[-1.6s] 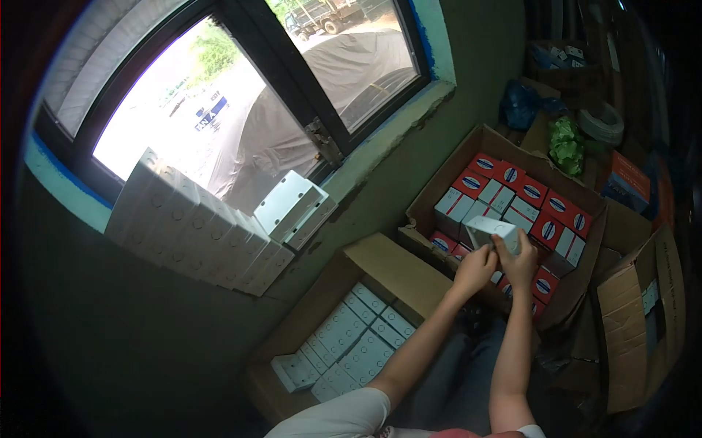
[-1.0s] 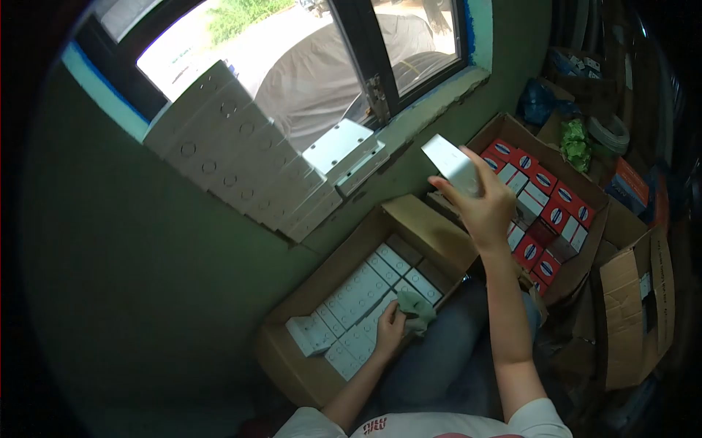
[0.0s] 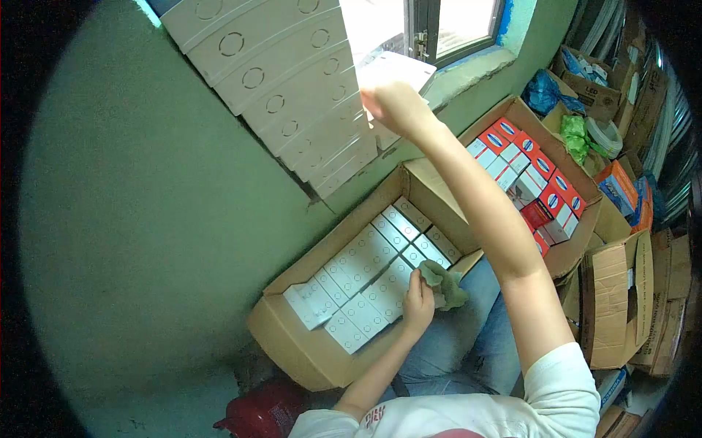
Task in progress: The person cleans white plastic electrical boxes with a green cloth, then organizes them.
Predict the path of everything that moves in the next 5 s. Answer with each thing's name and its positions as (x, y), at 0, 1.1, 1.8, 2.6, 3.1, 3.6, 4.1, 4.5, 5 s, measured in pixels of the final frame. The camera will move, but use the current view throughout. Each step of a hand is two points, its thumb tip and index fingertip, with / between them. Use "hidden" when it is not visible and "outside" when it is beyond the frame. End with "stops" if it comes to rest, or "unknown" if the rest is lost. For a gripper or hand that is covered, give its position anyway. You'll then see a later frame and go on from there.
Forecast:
white plastic electrical box: (397, 74) (382, 87) (390, 78) (389, 82) (391, 79) (393, 77) hidden hidden hidden
green cloth: (443, 284) (447, 205) (417, 134) (429, 214) (417, 185) (427, 194) (410, 251) (421, 283) (438, 295)
left hand: (425, 281)/(423, 268) (442, 177)/(436, 172) (380, 96)/(408, 110) (420, 178)/(401, 162) (419, 159)/(376, 136) (417, 150)/(375, 131) (424, 245)/(397, 191) (411, 287)/(390, 248) (403, 301)/(413, 268)
right hand: (361, 101)/(364, 97) (379, 39)/(381, 40) (405, 65)/(402, 74) (412, 73)/(417, 77) (415, 66)/(417, 70) (418, 68)/(418, 70) (428, 153)/(422, 152) (422, 260)/(418, 259) (453, 287)/(442, 286)

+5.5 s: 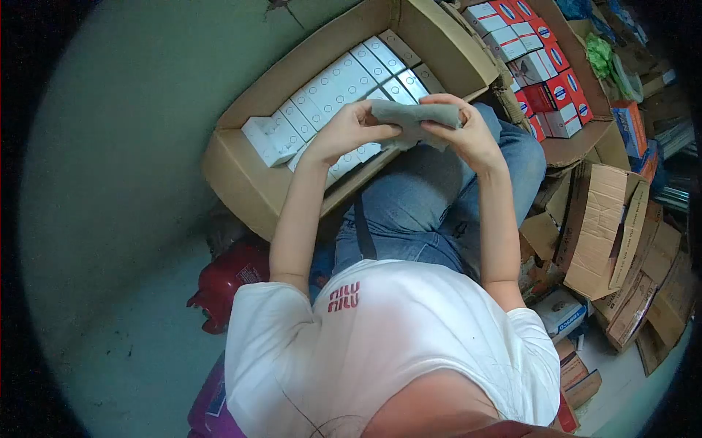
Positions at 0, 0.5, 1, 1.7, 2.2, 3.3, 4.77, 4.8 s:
green cloth: (415, 120) (404, 142) (491, 107) (575, 34) (558, 36) (574, 47) stops
white plastic electrical box: (271, 138) (271, 138) (282, 141) (565, 32) (547, 37) (567, 51) (571, 43) (572, 43)
left hand: (395, 130)/(396, 102) (370, 134)/(391, 126) (303, 142)/(291, 142) outside/(552, 27) (523, 4)/(533, 33) (563, 35)/(556, 51) (557, 21)/(554, 43) (557, 21)/(555, 43)
right hand: (425, 127)/(419, 100) (408, 156)/(400, 125) (510, 100)/(492, 94) (578, 54)/(579, 37) (559, 52)/(557, 37) (578, 57)/(576, 49) (568, 62)/(570, 50) (569, 62)/(570, 48)

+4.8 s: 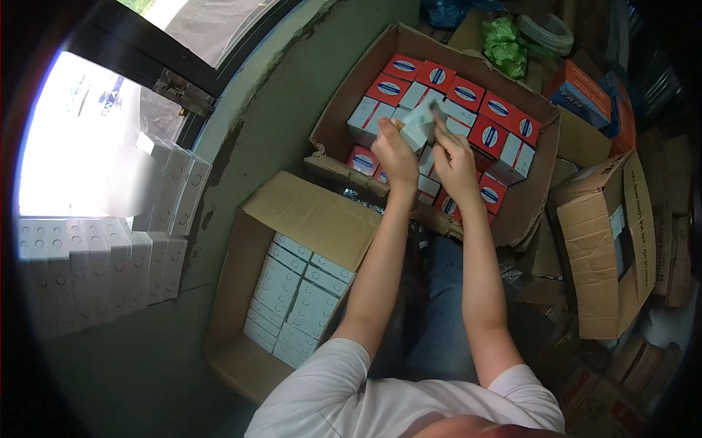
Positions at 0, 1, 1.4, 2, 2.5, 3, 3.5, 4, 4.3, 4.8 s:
green cloth: (430, 117) (420, 128) (493, 112) (517, 127) (436, 123) (409, 121) (433, 123) (408, 136) (463, 129) (447, 127)
white plastic electrical box: (420, 125) (428, 114) (460, 132) (485, 150) (425, 134) (395, 136) (408, 135) (406, 136) (435, 137) (436, 161)
left hand: (377, 120)/(406, 141) (392, 120)/(416, 135) (419, 122)/(429, 148) (471, 156)/(474, 139) (419, 134)/(422, 140) (356, 125)/(378, 145) (369, 121)/(380, 144) (366, 120)/(380, 145) (398, 112)/(409, 129) (444, 158)/(447, 141)
right hand: (439, 146)/(432, 121) (430, 146)/(413, 123) (494, 126)/(494, 112) (522, 139)/(511, 129) (446, 133)/(444, 114) (415, 139)/(413, 121) (433, 141)/(432, 124) (415, 152)/(414, 132) (470, 135)/(459, 132) (457, 135)/(450, 132)

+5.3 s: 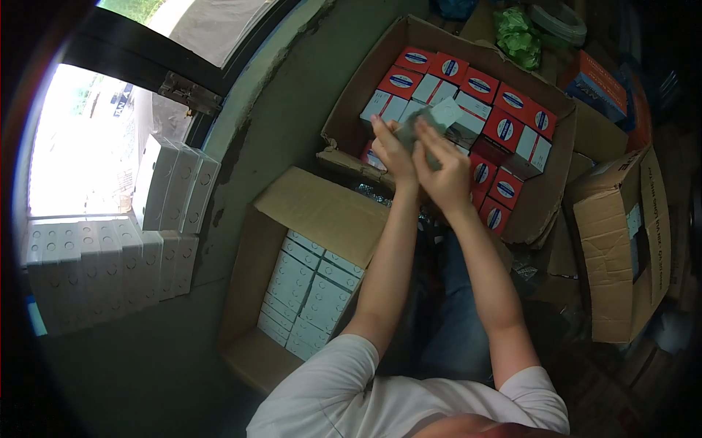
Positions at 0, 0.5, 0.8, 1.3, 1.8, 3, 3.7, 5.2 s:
green cloth: (417, 127) (412, 132) (428, 124) (456, 110) (444, 118) (425, 139) (427, 129) (428, 153)
white plastic electrical box: (435, 118) (437, 123) (417, 132) (422, 137) (427, 125) (434, 140) (433, 139) (402, 121)
left hand: (370, 117)/(403, 134) (363, 117)/(386, 142) (362, 116)/(381, 137) (381, 112)/(399, 118) (384, 110)/(405, 110) (381, 115)/(405, 120) (384, 120)/(403, 118) (360, 123)/(373, 107)
right hand: (419, 145)/(419, 126) (418, 148)/(416, 128) (430, 142)/(427, 120) (458, 123)/(464, 106) (443, 135)/(444, 113) (430, 167)/(418, 137) (430, 154)/(419, 122) (436, 175)/(417, 155)

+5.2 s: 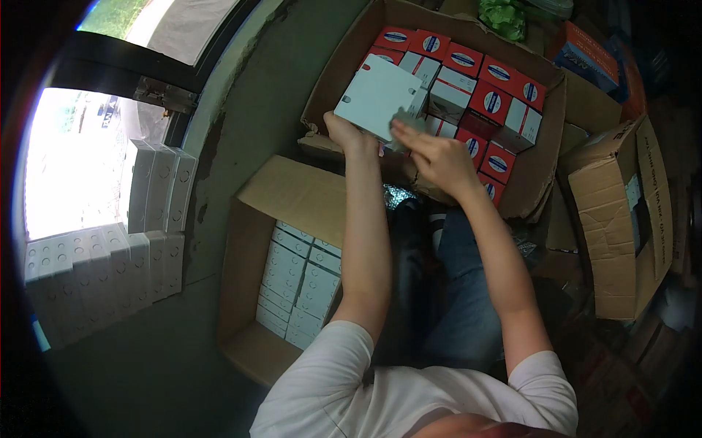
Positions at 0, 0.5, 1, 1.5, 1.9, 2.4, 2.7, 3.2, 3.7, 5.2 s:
green cloth: (406, 127) (425, 106) (401, 115) (433, 101) (431, 99) (445, 97) (445, 96) (415, 104) (414, 116) (446, 124)
white plastic electrical box: (378, 97) (394, 98) (389, 103) (390, 104) (391, 100) (410, 108) (404, 109) (409, 111) (384, 107) (429, 71)
left hand: (334, 104)/(347, 87) (347, 102)/(360, 87) (344, 100)/(358, 87) (350, 101)/(365, 86) (354, 98)/(369, 84) (363, 99)/(376, 89) (353, 98)/(372, 93) (358, 99)/(376, 93) (339, 103)/(358, 95) (406, 75)/(398, 73)
right hand: (417, 150)/(395, 130) (425, 131)/(409, 108) (411, 135)/(393, 113) (435, 126)/(425, 89) (435, 127)/(423, 90) (445, 126)/(430, 94) (447, 121)/(435, 87) (421, 130)/(401, 100) (414, 139)/(402, 108) (449, 86)/(438, 92)

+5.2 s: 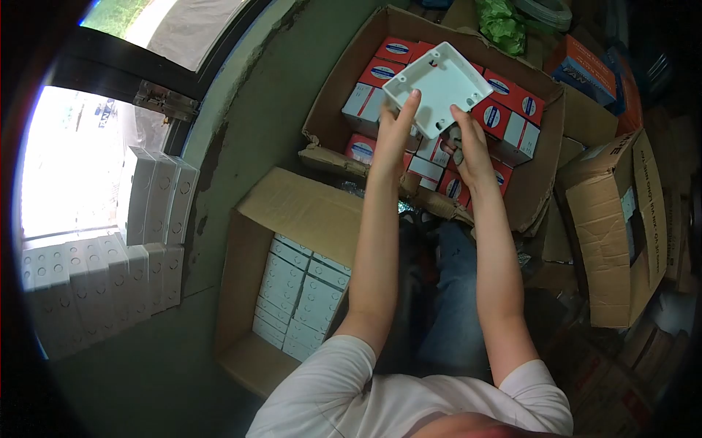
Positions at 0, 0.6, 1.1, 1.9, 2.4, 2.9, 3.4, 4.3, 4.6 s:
green cloth: (452, 142) (422, 113) (438, 135) (467, 121) (458, 120) (441, 124) (430, 138) (429, 136) (451, 109)
white plastic electrical box: (437, 89) (409, 85) (444, 101) (452, 108) (448, 101) (456, 110) (432, 109) (436, 111) (453, 115)
left hand: (415, 93)/(404, 89) (402, 94)/(387, 84) (439, 113)/(424, 93) (450, 127)/(436, 102) (438, 112)/(420, 86) (411, 93)/(423, 85) (402, 91)/(401, 74) (408, 94)/(414, 93) (422, 95)/(431, 100)
right hand: (456, 105)/(445, 110) (420, 131)/(423, 120) (426, 137)/(424, 132) (466, 129)/(462, 118) (453, 118)/(467, 108) (432, 123)/(430, 110) (428, 135)/(425, 122) (418, 140)/(418, 127) (436, 100)/(450, 101)

